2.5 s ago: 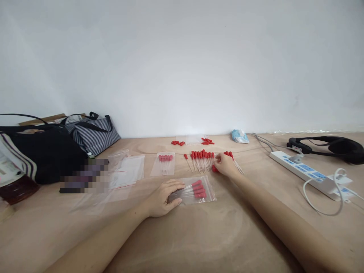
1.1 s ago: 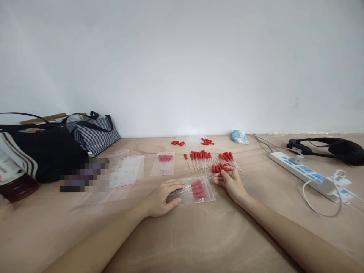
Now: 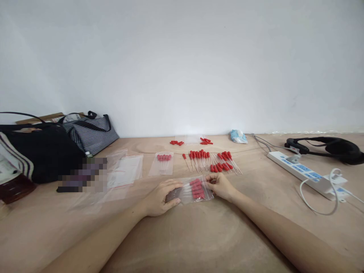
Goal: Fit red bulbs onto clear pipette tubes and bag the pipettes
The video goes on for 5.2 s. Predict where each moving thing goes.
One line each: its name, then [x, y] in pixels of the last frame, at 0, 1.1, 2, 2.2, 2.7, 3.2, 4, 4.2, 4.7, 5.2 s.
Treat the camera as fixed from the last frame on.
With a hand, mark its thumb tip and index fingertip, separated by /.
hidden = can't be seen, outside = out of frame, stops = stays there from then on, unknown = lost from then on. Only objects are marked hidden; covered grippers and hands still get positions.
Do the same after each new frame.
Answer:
clear zip bag of pipettes: [191, 190] [188, 194] [153, 165] stops
clear zip bag with red seal: [93, 195] [93, 195] [93, 195] [99, 192] [115, 185] [189, 190] stops
clear pipette with red bulb: hidden hidden hidden hidden hidden [209, 160] [209, 158] [211, 161] [214, 176] [207, 180]
left hand: [179, 201]/[185, 187] [192, 189]/[188, 183] [135, 169]/[129, 162] [121, 183]/[104, 179] [124, 182]/[126, 172] [193, 203]/[195, 185] [184, 207]/[189, 190] stops
right hand: [201, 183]/[203, 186] [205, 178]/[205, 177] [205, 180]/[205, 177] [205, 180]/[205, 179] [206, 179]/[206, 179] [209, 157]/[207, 156] [208, 150]/[206, 152] [216, 150]/[215, 154] [222, 161]/[223, 165] [216, 166]/[219, 169]

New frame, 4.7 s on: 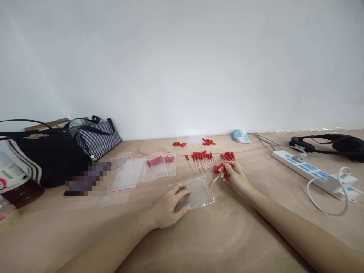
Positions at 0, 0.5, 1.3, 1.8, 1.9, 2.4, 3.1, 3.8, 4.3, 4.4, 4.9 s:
clear zip bag with red seal: [192, 193] [192, 193] [197, 190] [200, 192] [200, 192] [200, 193] [197, 190] stops
clear pipette with red bulb: [217, 177] [211, 181] [200, 190] [202, 196] [202, 196] [202, 196] [199, 192] stops
clear pipette with red bulb: hidden hidden hidden hidden hidden [226, 169] [228, 170] [205, 180] [200, 182] [198, 184] [196, 189]
left hand: [188, 209]/[191, 194] [188, 208]/[192, 193] [190, 203]/[193, 187] [186, 203]/[190, 192] [186, 203]/[191, 192] [187, 204]/[190, 192] [185, 200]/[189, 190] [185, 200]/[188, 185] [186, 200]/[188, 185] [186, 201]/[188, 186] [186, 200]/[190, 189]
right hand: [225, 162]/[227, 166] [220, 167]/[222, 170] [206, 187]/[204, 191] [213, 189]/[217, 193] [218, 181]/[219, 183] [226, 168]/[226, 170] [237, 162]/[236, 164] [212, 179]/[213, 177] [209, 180]/[210, 178] [207, 181]/[209, 179] [207, 179]/[205, 181]

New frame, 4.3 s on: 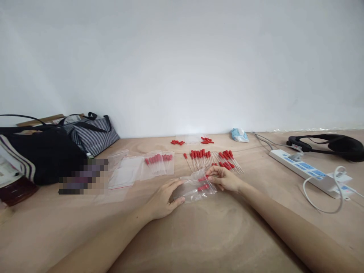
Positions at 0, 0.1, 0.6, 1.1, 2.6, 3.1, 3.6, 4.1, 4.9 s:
clear pipette with red bulb: [197, 180] [195, 182] [194, 187] [196, 188] hidden hidden hidden hidden hidden
clear pipette with red bulb: hidden hidden hidden [226, 162] [201, 183] [195, 185] stops
clear pipette with red bulb: hidden hidden hidden hidden hidden hidden [218, 168] [230, 163] [220, 169]
right hand: [207, 179]/[208, 176] [205, 179]/[206, 177] [205, 177]/[203, 179] [224, 161]/[227, 159] [206, 183]/[207, 182] [204, 180]/[206, 184] [216, 167]/[220, 171] [228, 158]/[229, 159] [228, 164]/[227, 164]

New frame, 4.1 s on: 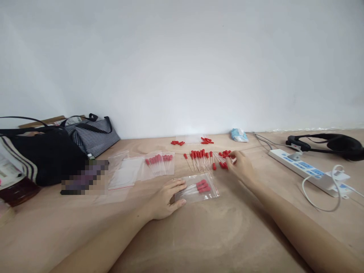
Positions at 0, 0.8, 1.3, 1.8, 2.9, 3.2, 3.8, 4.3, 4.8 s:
clear pipette with red bulb: [230, 162] [220, 168] [212, 174] [199, 183] [197, 181] [197, 181] hidden hidden hidden
clear pipette with red bulb: [215, 168] [215, 168] [215, 168] [215, 168] [215, 167] [217, 166] [224, 168] [218, 173] [200, 180]
right hand: [228, 158]/[229, 159] [228, 163]/[227, 164] [221, 167]/[222, 168] [206, 178]/[208, 179] [216, 167]/[217, 167] [215, 167]/[218, 170] [234, 154]/[233, 158] [223, 162]/[225, 167] [207, 176]/[209, 180]

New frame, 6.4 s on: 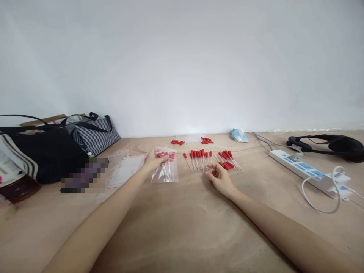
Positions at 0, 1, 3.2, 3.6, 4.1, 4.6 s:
clear zip bag with red seal: [125, 171] hidden [187, 213] [187, 202] [180, 193] [181, 191]
clear pipette with red bulb: hidden hidden [223, 166] [214, 178] [210, 181] [210, 179]
right hand: [205, 172]/[207, 167] [205, 175]/[206, 169] [223, 156]/[221, 152] [220, 167]/[223, 165] [217, 170]/[221, 167] [213, 173]/[218, 172]

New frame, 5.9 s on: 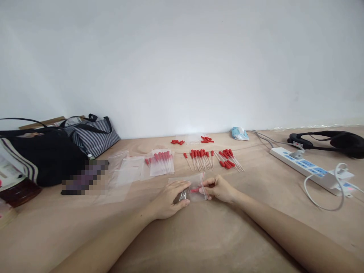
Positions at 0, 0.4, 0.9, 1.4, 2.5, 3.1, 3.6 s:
clear zip bag with red seal: [188, 189] [194, 189] stops
clear pipette with red bulb: [190, 191] [197, 193] stops
clear pipette with red bulb: [213, 159] [213, 159] [213, 157] hidden [200, 187] [195, 190] [195, 190]
clear pipette with red bulb: hidden hidden hidden [208, 159] [208, 159] [214, 162] [218, 164]
right hand: [199, 191]/[199, 192] [209, 191]/[206, 192] [211, 156]/[213, 152] unknown

